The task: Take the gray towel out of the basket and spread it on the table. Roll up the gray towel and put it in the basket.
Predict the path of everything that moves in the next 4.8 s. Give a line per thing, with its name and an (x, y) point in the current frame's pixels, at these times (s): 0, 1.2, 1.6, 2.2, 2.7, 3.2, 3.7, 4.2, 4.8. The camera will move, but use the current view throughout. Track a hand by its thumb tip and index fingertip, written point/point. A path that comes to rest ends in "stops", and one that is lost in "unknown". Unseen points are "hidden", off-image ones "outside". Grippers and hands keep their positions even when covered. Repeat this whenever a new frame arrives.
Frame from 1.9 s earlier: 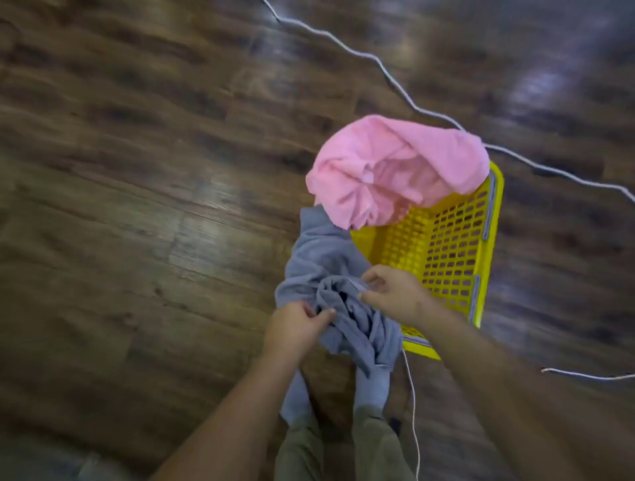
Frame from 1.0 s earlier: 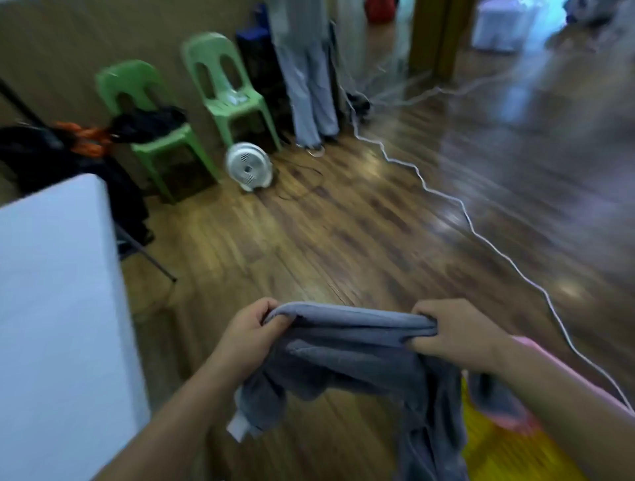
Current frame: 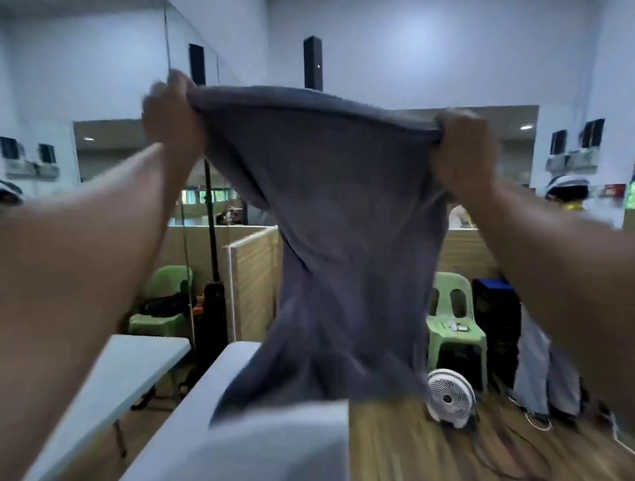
gray towel: (337, 238) outside outside outside outside outside outside outside outside
left hand: (179, 121)/(186, 126) outside unknown
right hand: (440, 141)/(432, 135) outside unknown

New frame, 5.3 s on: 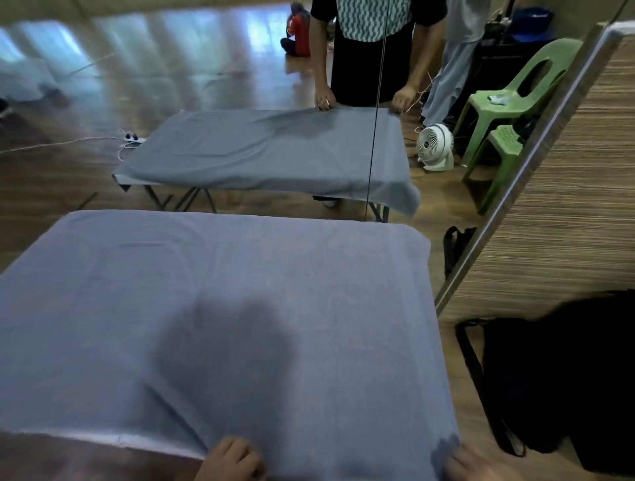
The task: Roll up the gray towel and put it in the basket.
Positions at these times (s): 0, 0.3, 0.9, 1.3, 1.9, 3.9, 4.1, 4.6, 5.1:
gray towel: (227, 316) (231, 325) (202, 304) (202, 304) (202, 304) (106, 295) (110, 290) (120, 293) (130, 295)

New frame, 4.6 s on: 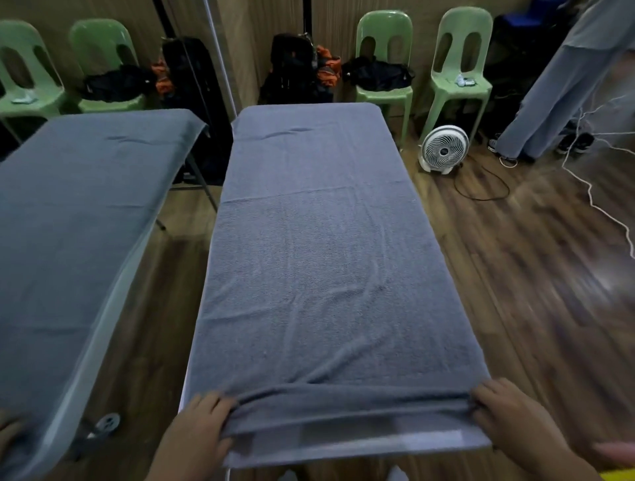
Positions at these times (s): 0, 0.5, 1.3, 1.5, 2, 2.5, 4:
gray towel: (327, 253) (327, 246) (322, 242) (326, 245) (320, 236) stops
left hand: (227, 457)/(238, 418) (212, 369)/(209, 358) (255, 429)/(260, 389) (215, 438)/(228, 398) (188, 368)/(193, 356) (291, 390)/(302, 358) (213, 357)/(217, 365)
right hand: (485, 429)/(487, 419) (474, 331)/(467, 329) (487, 369)/(475, 339) (465, 385)/(455, 373) (451, 324)/(454, 330) (379, 376)/(363, 347) (449, 336)/(458, 340)

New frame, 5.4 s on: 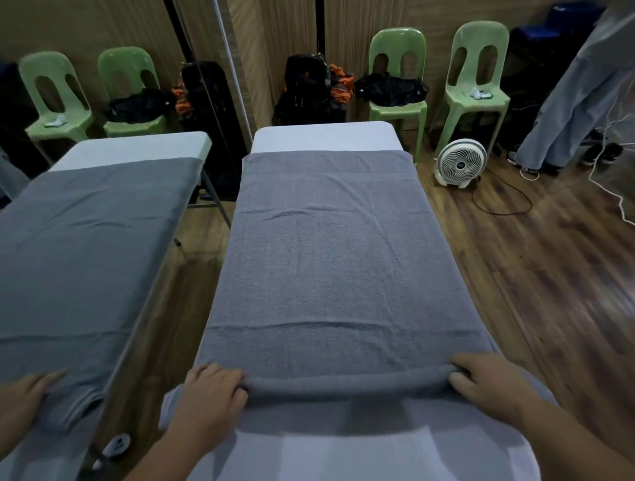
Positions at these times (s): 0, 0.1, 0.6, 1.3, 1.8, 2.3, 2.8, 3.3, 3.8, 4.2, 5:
gray towel: (337, 283) (338, 282) (341, 283) (341, 287) (341, 287) (342, 291) (342, 312) (344, 302) (348, 312) (350, 344) (349, 327)
left hand: (236, 388)/(239, 392) (239, 373)/(241, 370) (251, 384)/(250, 389) (252, 378)/(250, 382) (254, 380)/(260, 357) (257, 359)/(257, 343) (255, 374)/(254, 374) (260, 368)/(263, 349) (272, 361)/(272, 335) (265, 362)/(263, 360) (265, 317)/(262, 302)
right hand: (455, 377)/(467, 383) (450, 362)/(454, 360) (446, 377)/(457, 382) (446, 369)/(453, 373) (439, 377)/(429, 351) (430, 348)/(429, 337) (437, 358)/(440, 362) (430, 361)/(422, 342) (424, 348)/(421, 328) (429, 348)/(436, 351) (424, 308)/(416, 292)

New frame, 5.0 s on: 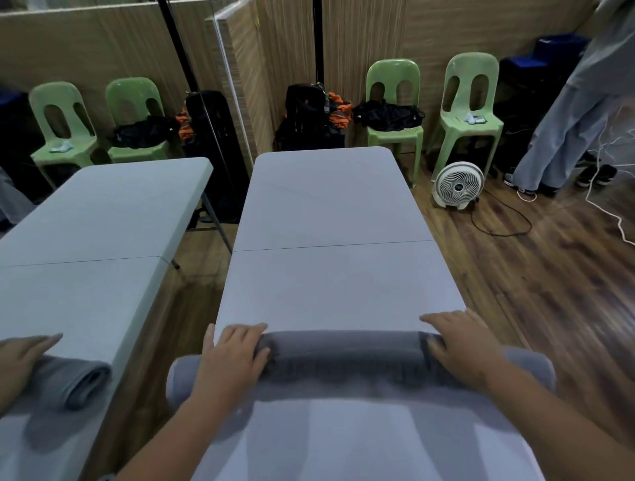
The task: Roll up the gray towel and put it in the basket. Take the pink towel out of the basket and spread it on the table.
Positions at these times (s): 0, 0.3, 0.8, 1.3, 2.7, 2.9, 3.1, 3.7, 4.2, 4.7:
gray towel: (352, 362) (351, 346) (349, 358) (342, 377) outside outside outside outside outside outside
left hand: (263, 351)/(261, 334) (257, 352)/(249, 325) (340, 367)/(346, 392) (318, 417)/(313, 327) outside outside outside outside outside outside
right hand: (430, 341)/(421, 323) (443, 356)/(442, 324) (351, 382)/(371, 338) (382, 409)/(352, 335) outside outside outside outside outside outside

